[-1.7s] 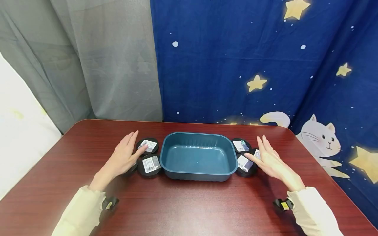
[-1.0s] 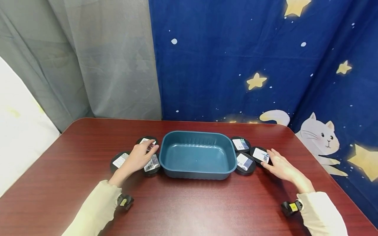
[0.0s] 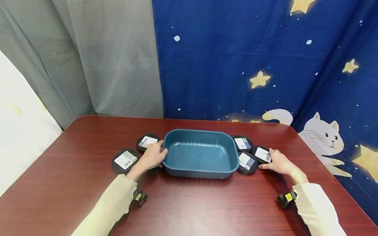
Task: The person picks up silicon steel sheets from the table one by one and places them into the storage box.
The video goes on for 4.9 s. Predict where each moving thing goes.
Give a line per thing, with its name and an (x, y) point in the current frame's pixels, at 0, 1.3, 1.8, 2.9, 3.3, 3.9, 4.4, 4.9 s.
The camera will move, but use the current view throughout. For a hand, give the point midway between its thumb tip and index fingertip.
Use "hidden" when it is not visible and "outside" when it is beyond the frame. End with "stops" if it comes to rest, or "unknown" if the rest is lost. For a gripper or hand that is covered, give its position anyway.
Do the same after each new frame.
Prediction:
black round steel sheet with white label: (263, 155) (265, 151) (255, 146) (224, 146) (218, 149) (215, 151) (215, 154) (215, 154)
right hand: (262, 159) (263, 154) (254, 147) (221, 148) (215, 149) (213, 152) (212, 156) (213, 157)

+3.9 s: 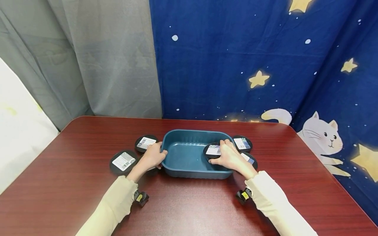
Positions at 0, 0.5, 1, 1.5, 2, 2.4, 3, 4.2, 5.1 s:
right hand: (212, 153) (212, 157) (212, 158) (211, 158) (212, 151) (219, 142) (234, 139) (243, 159) (242, 165)

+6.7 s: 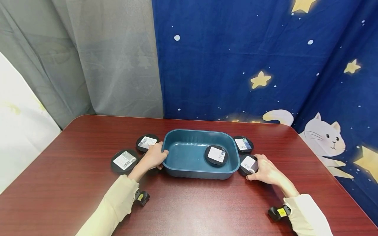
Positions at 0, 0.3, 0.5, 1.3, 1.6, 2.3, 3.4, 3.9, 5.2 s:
black round steel sheet with white label: (249, 164) (250, 162) (251, 160) (250, 151) (249, 149) (241, 147) (222, 149) (217, 152) (215, 153)
right hand: (248, 168) (250, 165) (251, 163) (250, 152) (249, 150) (240, 147) (220, 149) (214, 153) (212, 155)

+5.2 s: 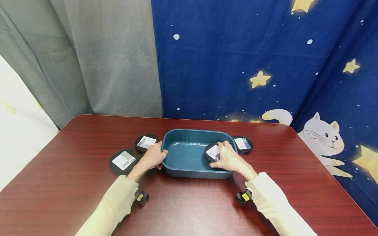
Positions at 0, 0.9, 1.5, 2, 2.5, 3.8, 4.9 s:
right hand: (211, 155) (212, 152) (211, 152) (212, 151) (225, 141) (245, 150) (241, 149)

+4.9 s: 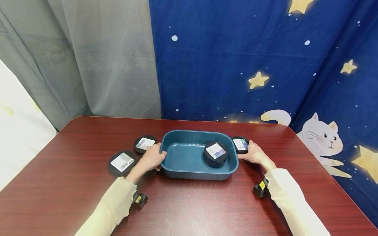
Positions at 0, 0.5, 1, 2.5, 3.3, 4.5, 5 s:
black round steel sheet with white label: (240, 145) (240, 145) (241, 146) (248, 148) (248, 142) (239, 140) (232, 142)
right hand: (240, 149) (238, 145) (238, 148) (247, 148) (247, 143) (238, 140) (231, 142)

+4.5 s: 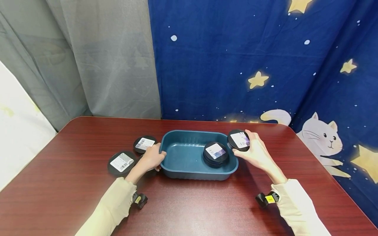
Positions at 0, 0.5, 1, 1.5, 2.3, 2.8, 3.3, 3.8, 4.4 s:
black round steel sheet with white label: (239, 140) (232, 142) (224, 143) (217, 146) stops
right hand: (238, 140) (230, 142) (223, 143) (215, 147) (213, 148) (213, 148) (213, 147) (229, 151) (229, 159)

